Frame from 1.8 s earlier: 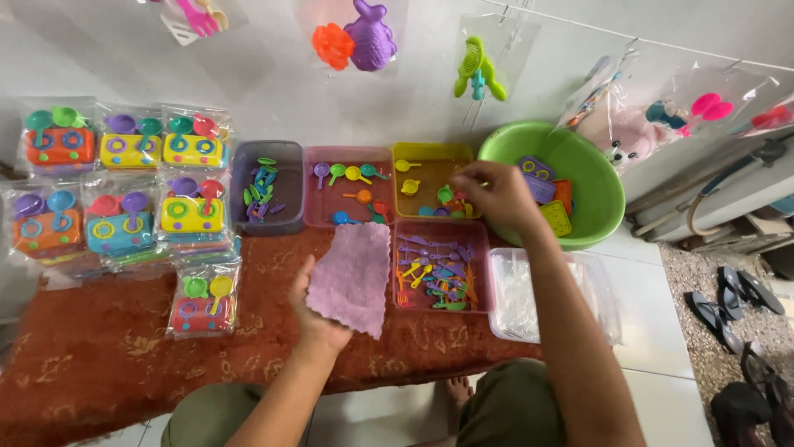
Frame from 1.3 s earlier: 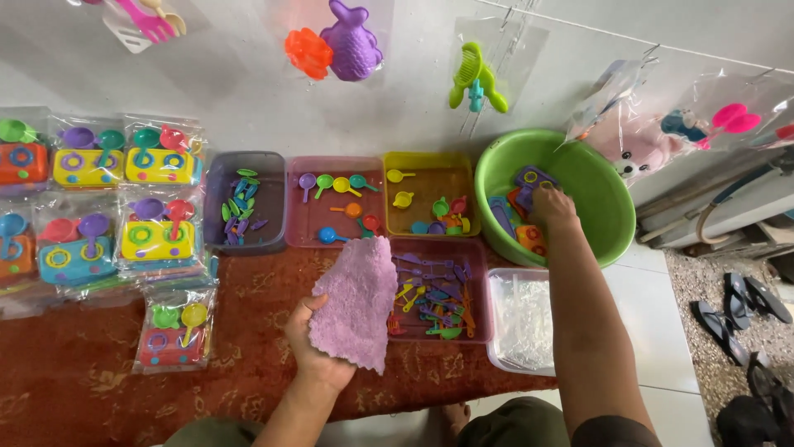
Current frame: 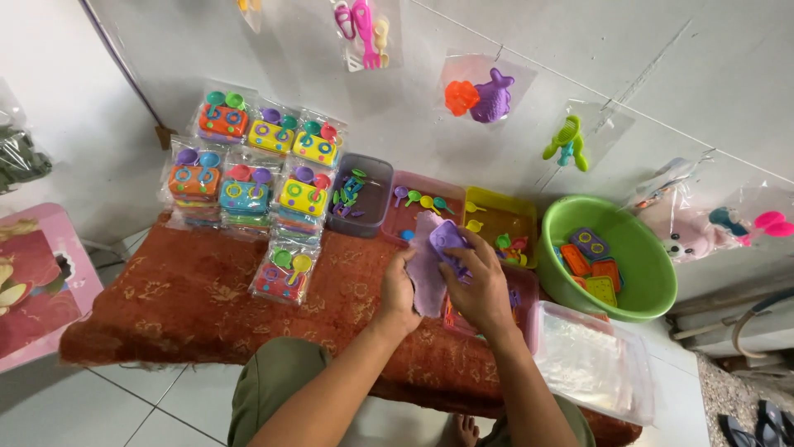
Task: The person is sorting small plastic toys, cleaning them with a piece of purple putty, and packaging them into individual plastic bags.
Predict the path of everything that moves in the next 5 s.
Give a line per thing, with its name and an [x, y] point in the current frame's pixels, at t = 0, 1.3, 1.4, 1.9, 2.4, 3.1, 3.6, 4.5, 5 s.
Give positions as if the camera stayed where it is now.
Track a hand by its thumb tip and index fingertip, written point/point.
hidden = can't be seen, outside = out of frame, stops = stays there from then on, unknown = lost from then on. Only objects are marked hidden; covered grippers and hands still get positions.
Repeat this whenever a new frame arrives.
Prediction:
lilac cleaning cloth with scalloped edges: [427, 266] [429, 273] [428, 281] [429, 271] [430, 280] [428, 271] [432, 280] [434, 278] [428, 288]
purple plastic toy stove: [450, 246] [457, 248] [450, 251] [447, 254] [448, 255] [439, 257] [450, 256] [456, 253] [440, 265]
left hand: [419, 245]/[432, 244] [426, 233]/[444, 239] [433, 241]/[446, 245] [422, 224]/[439, 236] [434, 227]/[440, 223] [430, 240]/[440, 251] [440, 227]/[439, 227] [436, 246]/[443, 255] [425, 234]/[446, 249]
right hand: [442, 263]/[446, 253] [447, 264]/[452, 254] [439, 267]/[444, 258] [432, 270]/[444, 252] [440, 275]/[445, 250] [435, 290]/[439, 276] [448, 288]/[451, 244] [451, 281]/[449, 248] [436, 295]/[433, 254]

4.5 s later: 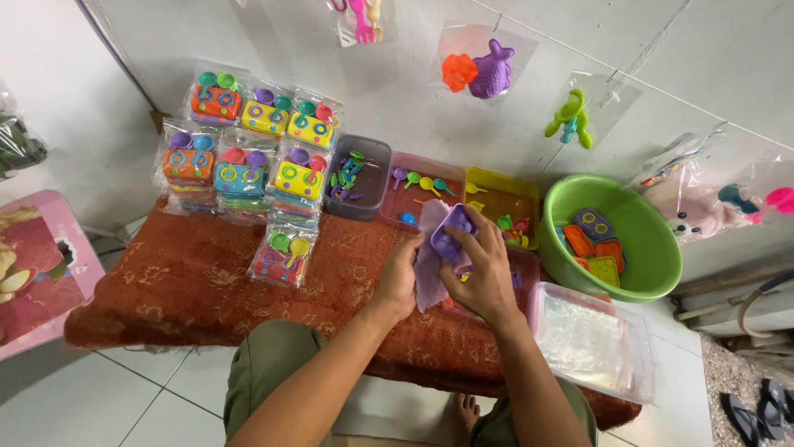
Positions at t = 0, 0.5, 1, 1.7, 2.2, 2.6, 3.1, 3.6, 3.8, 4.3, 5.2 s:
lilac cleaning cloth with scalloped edges: [431, 262] [425, 273] [428, 263] [430, 269] [424, 264] [455, 279] [450, 260] [441, 262] [440, 250] [453, 270] [417, 253]
purple plastic toy stove: [452, 236] [436, 249] [442, 244] [443, 249] [439, 239] [451, 239] [420, 229] [421, 234] [432, 237] [441, 243] [420, 224]
left hand: [432, 229]/[440, 239] [420, 217]/[442, 232] [427, 223]/[443, 222] [446, 234]/[454, 243] [443, 239]/[431, 226] [452, 254]/[434, 223] [415, 224]/[416, 232] [422, 242]/[417, 219] [432, 236]/[438, 227] [442, 248]/[439, 223] [422, 230]/[420, 205]
right hand: [449, 265]/[446, 231] [434, 279]/[429, 237] [440, 273]/[444, 232] [445, 278]/[443, 226] [441, 239]/[436, 249] [449, 239]/[455, 245] [448, 236]/[452, 241] [440, 241]/[447, 235] [437, 237]/[437, 233] [447, 238]/[461, 215] [427, 229]/[423, 224]

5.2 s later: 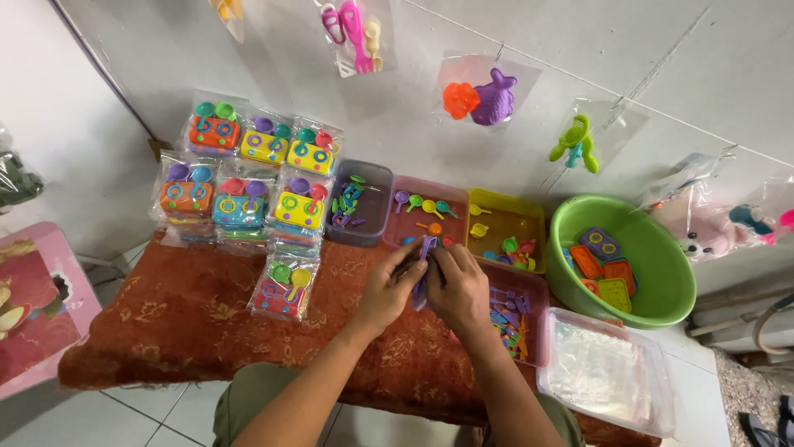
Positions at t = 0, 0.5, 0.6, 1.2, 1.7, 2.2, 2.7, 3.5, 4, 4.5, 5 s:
lilac cleaning cloth with scalloped edges: [422, 286] [428, 291] [427, 294] [424, 285] [424, 285] [414, 293] [419, 309] [422, 299] [425, 312] [420, 324] [428, 284]
left hand: [427, 264]/[424, 236] [425, 262]/[430, 246] [424, 263]/[430, 247] [408, 253]/[418, 244] [403, 252]/[417, 251] [407, 253]/[418, 240] [407, 255]/[414, 237] [417, 257]/[428, 243] [417, 261]/[423, 234] [408, 258]/[410, 231] [414, 257]/[420, 236]
right hand: [432, 260]/[427, 256] [434, 263]/[430, 255] [435, 264]/[433, 255] [426, 270]/[421, 261] [427, 270]/[422, 263] [414, 276]/[410, 272] [421, 277]/[421, 270] [430, 266]/[426, 264] [422, 272]/[420, 266] [412, 288]/[410, 277] [432, 267]/[431, 259]

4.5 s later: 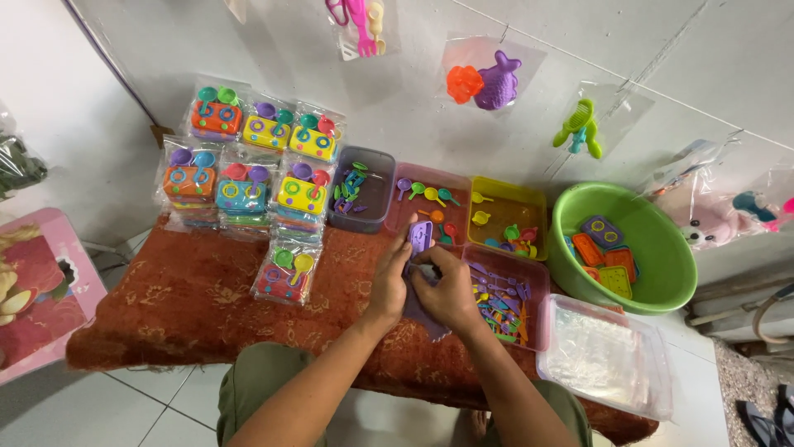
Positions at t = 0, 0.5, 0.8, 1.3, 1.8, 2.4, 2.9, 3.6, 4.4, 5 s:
lilac cleaning cloth with scalloped edges: [422, 308] [430, 268] [432, 262] [435, 291] [432, 290] [431, 262] [421, 269] [416, 281] [429, 289] [424, 292]
purple plastic toy stove: [419, 243] [421, 252] [422, 258] [423, 264] [425, 259] [423, 257] [414, 252] stops
left hand: [410, 242]/[411, 216] [416, 241]/[422, 221] [414, 247]/[422, 229] [426, 251]/[436, 232] [423, 249]/[426, 223] [420, 250]/[423, 223] [404, 238]/[413, 217] [405, 235]/[414, 219] [394, 235]/[404, 217] [399, 237]/[412, 221]
right hand: [414, 272]/[412, 261] [434, 251]/[433, 243] [422, 258]/[420, 250] [434, 252]/[431, 246] [436, 255]/[433, 247] [429, 253]/[427, 246] [414, 264]/[408, 253] [409, 275]/[403, 265] [435, 251]/[435, 243] [422, 265]/[417, 256]

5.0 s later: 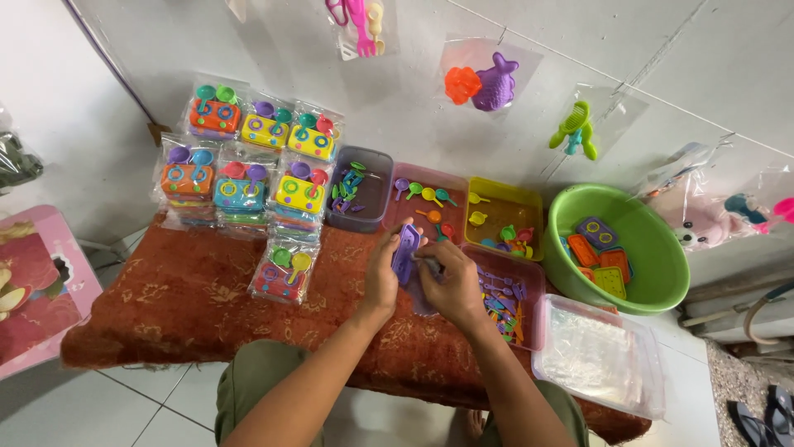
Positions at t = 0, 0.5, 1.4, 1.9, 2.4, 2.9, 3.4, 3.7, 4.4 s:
lilac cleaning cloth with scalloped edges: [421, 291] [410, 303] [423, 304] [436, 302] [436, 302] [430, 284] [427, 301] [424, 287] [410, 288]
purple plastic toy stove: [406, 252] [401, 247] [411, 258] [417, 267] [418, 266] [409, 256] [414, 262] [412, 256] [405, 250]
left hand: [396, 236]/[409, 220] [397, 227]/[410, 222] [406, 242]/[422, 227] [416, 250]/[428, 233] [415, 249]/[430, 230] [403, 244]/[413, 225] [413, 249]/[423, 229] [409, 244]/[420, 225] [401, 238]/[411, 220]
right hand: [418, 264]/[414, 255] [402, 277]/[396, 268] [416, 257]/[413, 250] [424, 254]/[422, 248] [427, 252]/[424, 246] [438, 246]/[437, 238] [426, 263]/[423, 255] [420, 266]/[415, 257] [414, 275]/[407, 266]

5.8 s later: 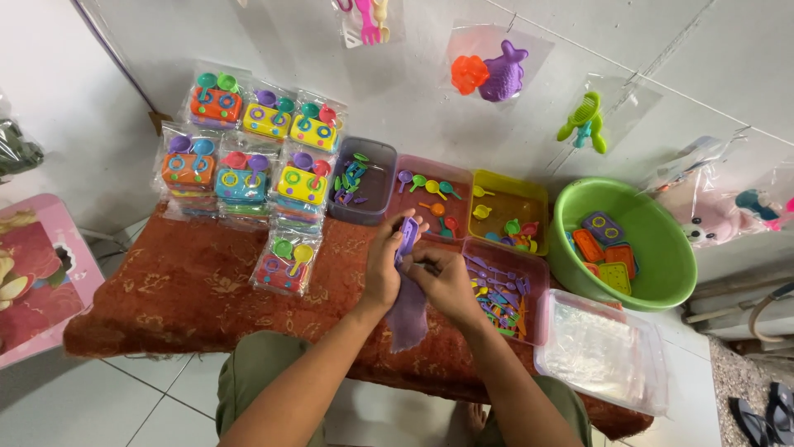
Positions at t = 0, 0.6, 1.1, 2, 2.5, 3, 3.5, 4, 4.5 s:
lilac cleaning cloth with scalloped edges: [407, 310] [423, 293] [419, 297] [414, 295] [415, 301] [423, 298] [428, 297] stops
purple plastic toy stove: [406, 241] [411, 249] [410, 248] [405, 244] [412, 250] [415, 257] [418, 261] [422, 258] [426, 252]
left hand: [400, 233]/[410, 211] [404, 233]/[417, 216] [404, 234]/[418, 217] [409, 226]/[418, 220] [412, 231]/[421, 226] [416, 237]/[426, 227] [420, 246]/[434, 233] [426, 246]/[437, 230] [429, 247]/[441, 231]
right hand: [403, 268]/[400, 264] [415, 256]/[408, 246] [412, 259]/[407, 251] [408, 272]/[398, 274] [410, 261]/[403, 256] [420, 251]/[417, 245] [428, 244]/[423, 242] [433, 244]/[436, 241] [435, 246]/[439, 243]

